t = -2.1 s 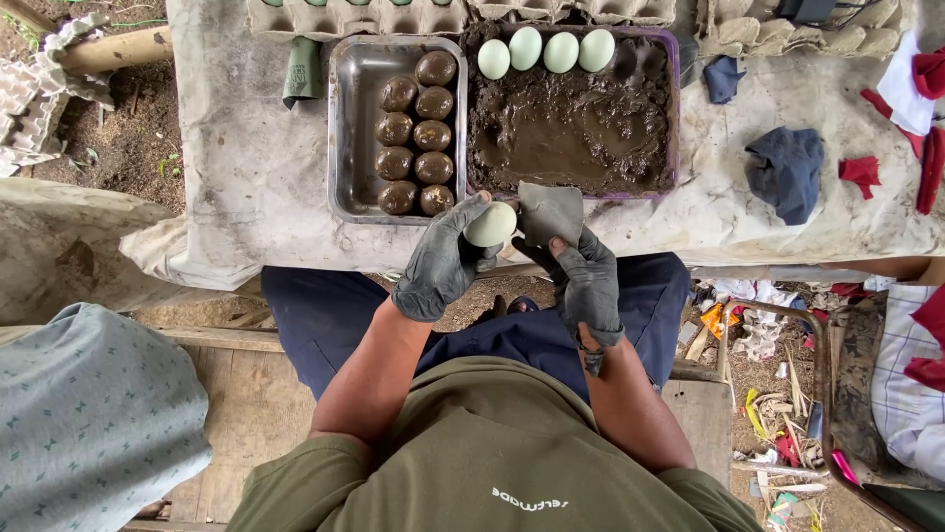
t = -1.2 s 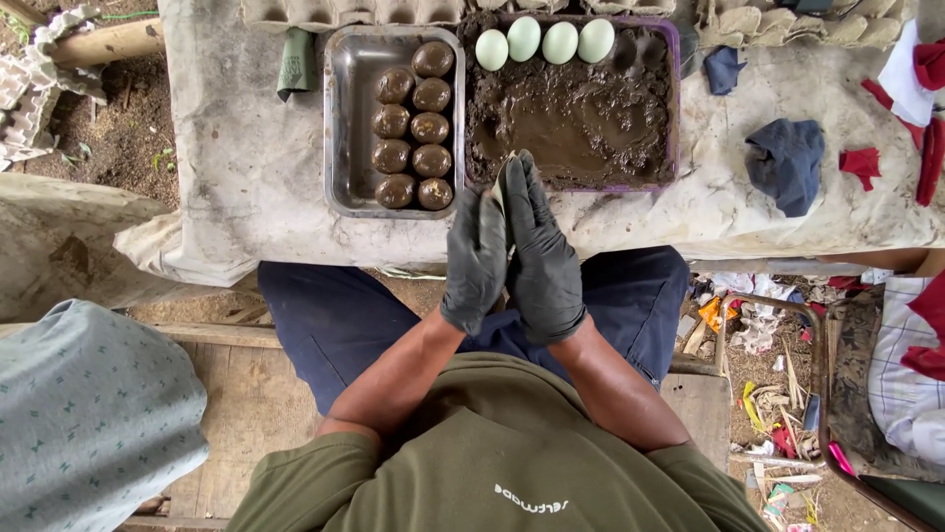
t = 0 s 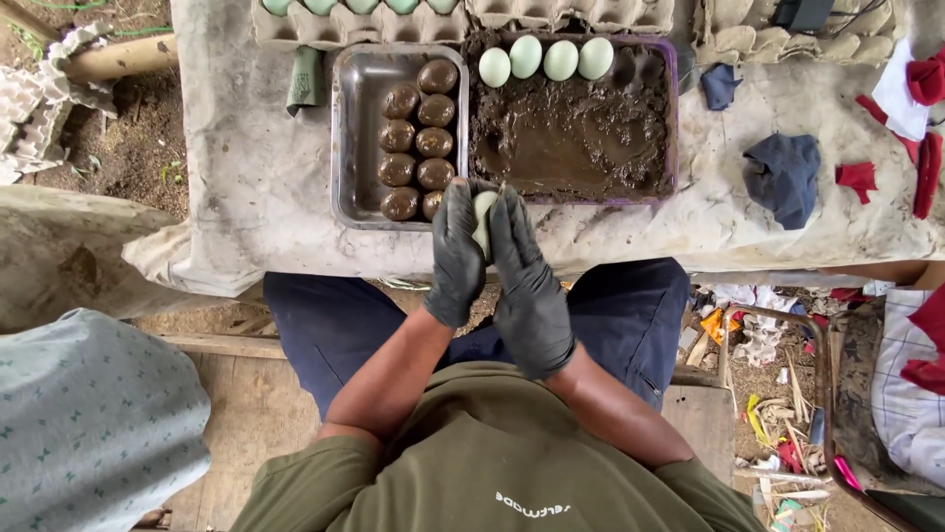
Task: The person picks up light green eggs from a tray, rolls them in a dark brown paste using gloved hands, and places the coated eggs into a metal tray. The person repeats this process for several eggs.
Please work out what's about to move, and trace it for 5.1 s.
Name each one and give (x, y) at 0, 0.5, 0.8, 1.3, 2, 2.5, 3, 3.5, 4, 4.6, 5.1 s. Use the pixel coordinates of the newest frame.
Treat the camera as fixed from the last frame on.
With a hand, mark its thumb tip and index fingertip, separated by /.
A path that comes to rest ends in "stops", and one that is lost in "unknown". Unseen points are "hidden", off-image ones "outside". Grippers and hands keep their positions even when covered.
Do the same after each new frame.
light green egg: (483, 216) (493, 230) (493, 223) (482, 227) (496, 242) (477, 207) (487, 225) (491, 224) (482, 223) (498, 235) (512, 246)
gray sandpaper piece: (489, 229) (502, 206) (502, 209) (544, 213) (497, 202) (476, 227) (514, 210) (501, 202) (530, 206) (500, 208) (518, 220)
left hand: (461, 184)/(495, 181) (471, 202)/(484, 187) (467, 196)/(479, 178) (482, 190)/(489, 191) (475, 204)/(479, 185) (458, 182)/(478, 173) (478, 180)/(489, 188) (467, 183)/(493, 180) (471, 179)/(479, 194) (478, 204)/(501, 201) (519, 225)/(523, 222)
right hand: (514, 270)/(490, 207) (522, 242)/(507, 172) (525, 240)/(501, 181) (545, 224)/(554, 207) (509, 246)/(501, 180) (502, 272)/(474, 214) (537, 257)/(512, 196) (529, 241)/(498, 186) (534, 234)/(535, 191) (493, 254)/(492, 220) (516, 236)/(520, 202)

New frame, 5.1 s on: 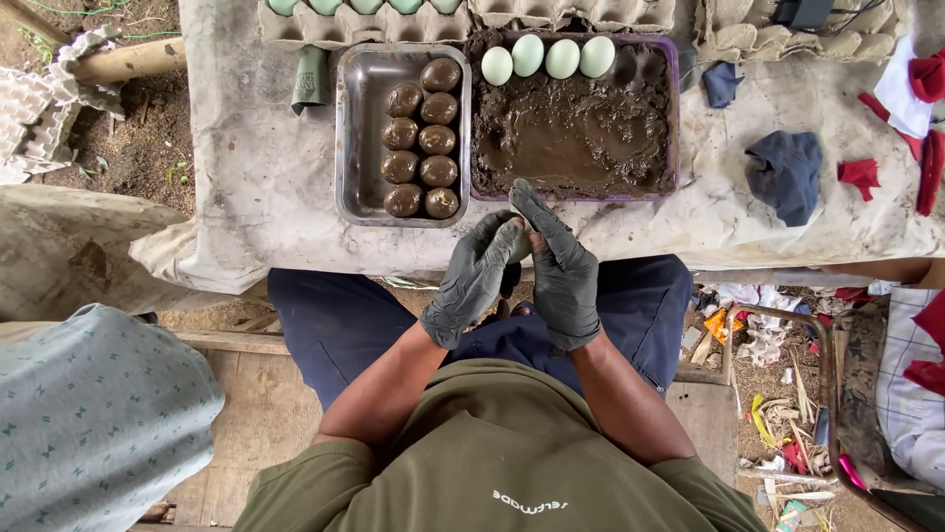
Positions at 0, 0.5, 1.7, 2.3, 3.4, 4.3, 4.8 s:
light green egg: (515, 241) hidden hidden hidden (523, 242) (501, 233) (489, 227)
gray sandpaper piece: (521, 214) hidden (491, 243) (517, 227) (525, 204) (489, 233) (489, 234)
left hand: (522, 219)/(526, 217) (491, 222)/(486, 198) (482, 203)/(489, 191) (502, 220)/(504, 198) (494, 209)/(513, 194) (481, 193)/(496, 181) (462, 190)/(485, 201)
right hand: (519, 230)/(522, 196) (531, 261)/(505, 210) (502, 257)/(494, 207) (505, 233)/(517, 188) (501, 228)/(517, 184) (476, 275)/(485, 214) (532, 240)/(526, 193)

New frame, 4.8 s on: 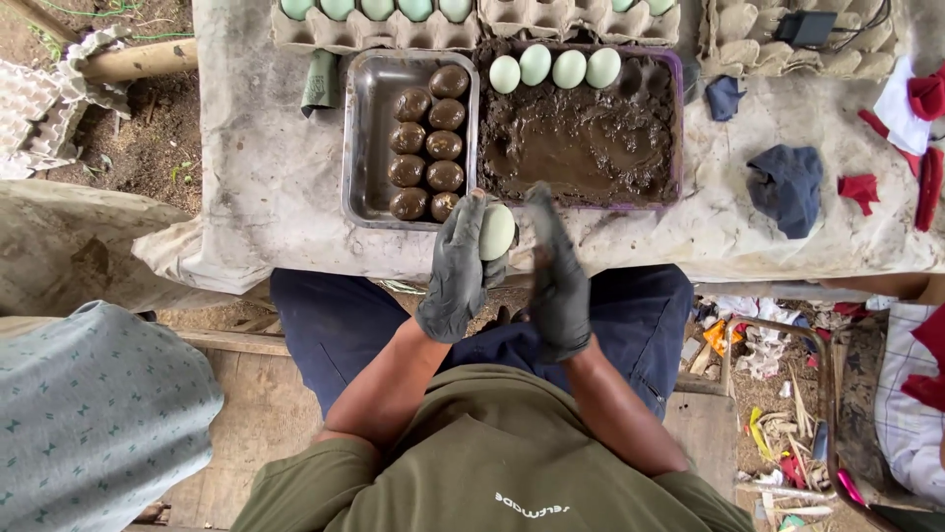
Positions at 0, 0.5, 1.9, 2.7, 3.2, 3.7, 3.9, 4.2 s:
light green egg: (495, 232) (491, 209) (493, 220) (481, 225) (494, 230) (496, 232) (488, 226) (495, 232)
gray sandpaper piece: (496, 237) (495, 238) hidden hidden hidden (507, 228) (498, 237) (500, 217)
left hand: (470, 194)/(492, 206) (461, 187)/(473, 183) (473, 187)/(483, 186) (465, 193)/(488, 201) (477, 198)/(500, 205) (478, 205)/(491, 198) (470, 196)/(481, 185) (477, 203)/(499, 194)
right hand: (538, 245)/(533, 199) (527, 274)/(500, 214) (529, 261)/(509, 195) (511, 281)/(478, 225) (539, 249)/(535, 201) (529, 261)/(512, 205) (527, 251)/(507, 196) (523, 250)/(501, 189)

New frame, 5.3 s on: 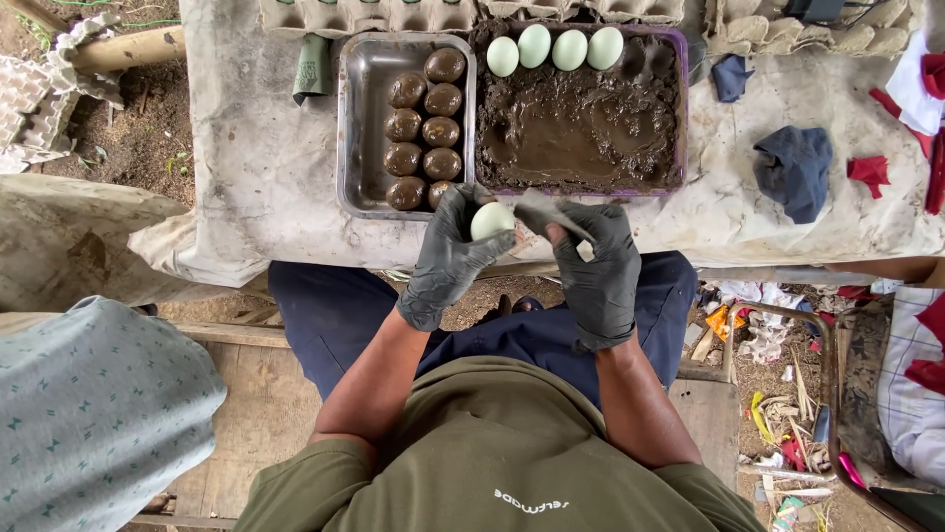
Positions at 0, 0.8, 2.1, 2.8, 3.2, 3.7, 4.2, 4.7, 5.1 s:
light green egg: (492, 225) (501, 233) (497, 235) (486, 221) (479, 212) (488, 218) (484, 210) (498, 223) (508, 243)
gray sandpaper piece: (549, 217) (514, 213) (510, 220) hidden hidden (495, 225) (499, 215) (504, 205) (554, 188)
left hand: (521, 226)/(493, 205) (531, 248)/(515, 212) (487, 190)/(498, 182) (463, 198)/(472, 181) (465, 191)/(467, 172) (462, 189)/(489, 179) (469, 183)/(491, 177) (476, 187)/(503, 181) (495, 190)/(513, 195)
right hand: (556, 225)/(562, 206) (527, 254)/(507, 201) (537, 264)/(514, 211) (525, 256)/(490, 199) (509, 278)/(481, 224) (517, 275)/(500, 202) (523, 274)/(491, 207) (536, 245)/(504, 189) (534, 205)/(539, 183)

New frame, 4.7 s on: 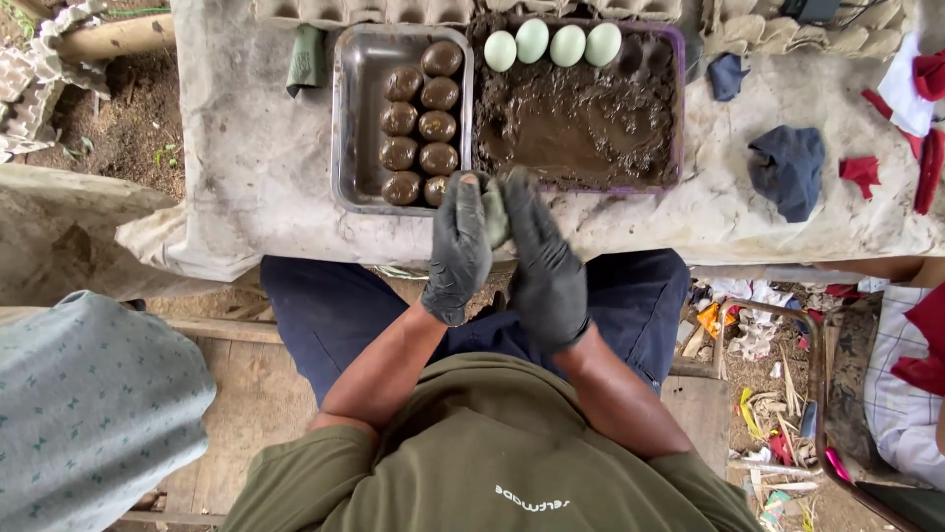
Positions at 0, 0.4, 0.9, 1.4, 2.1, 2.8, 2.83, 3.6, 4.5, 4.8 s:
light green egg: (493, 219) (503, 239) (504, 237) (495, 217) (492, 216) (495, 198) (496, 199) (507, 212) (508, 216) (502, 208)
gray sandpaper piece: (499, 201) (549, 184) (537, 205) (551, 188) (496, 206) (517, 200) (517, 201) (527, 200) (521, 194) (519, 198)
left hand: (471, 183)/(498, 177) (490, 186)/(508, 191) (483, 199)/(500, 197) (480, 171)/(501, 187) (482, 176)/(505, 168) (463, 161)/(476, 167) (469, 166)/(480, 170) (528, 226)/(519, 183) (505, 214)/(497, 191) (498, 204)/(484, 172)
right hand: (532, 242)/(499, 185) (530, 202)/(534, 179) (516, 212)/(526, 195) (564, 183)/(555, 153) (525, 243)/(509, 186) (515, 241)/(522, 187) (516, 236)/(524, 181) (520, 227)/(526, 180) (515, 246)/(508, 196) (512, 244)/(509, 184)

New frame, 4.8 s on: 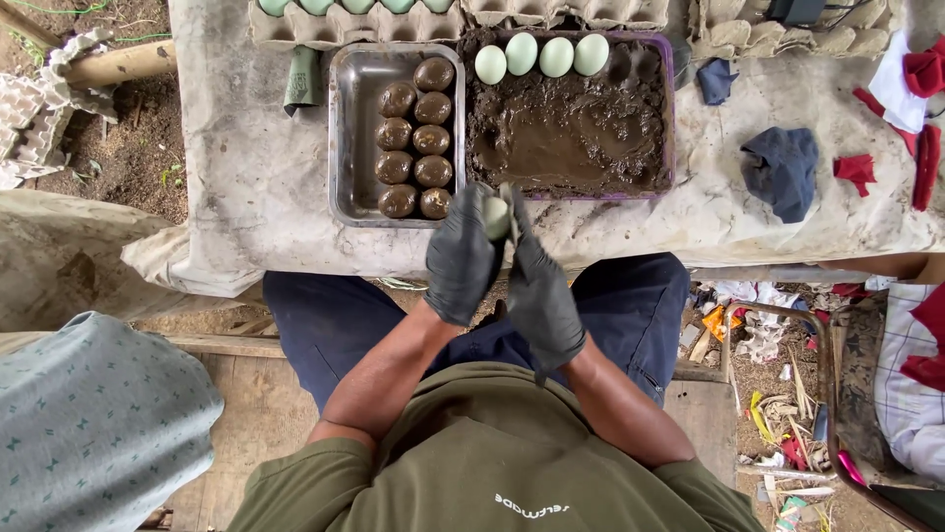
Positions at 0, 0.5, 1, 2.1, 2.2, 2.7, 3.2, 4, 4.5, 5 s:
light green egg: (495, 217) (482, 210) (499, 230) hidden hidden (490, 228) (503, 249) (480, 230) (466, 217) (490, 234)
gray sandpaper piece: (509, 207) (491, 225) (499, 193) (489, 222) (486, 222) (524, 203) (500, 212) (486, 229) (489, 220) (492, 211)
left hand: (491, 213)/(476, 183) (492, 207)/(487, 181) (500, 237)/(493, 204) (502, 233)/(483, 193) (514, 227)/(501, 188) (537, 257)/(501, 206) (485, 201)/(501, 188) (482, 211)/(488, 191) (448, 176)/(475, 178) (478, 184)/(498, 168)
right hand: (505, 252)/(499, 193) (504, 265)/(487, 204) (531, 231)/(501, 173) (527, 248)/(489, 196) (523, 251)/(486, 199) (552, 240)/(526, 182) (518, 241)/(498, 185) (528, 262)/(486, 205) (515, 289)/(486, 225) (521, 251)/(497, 194)

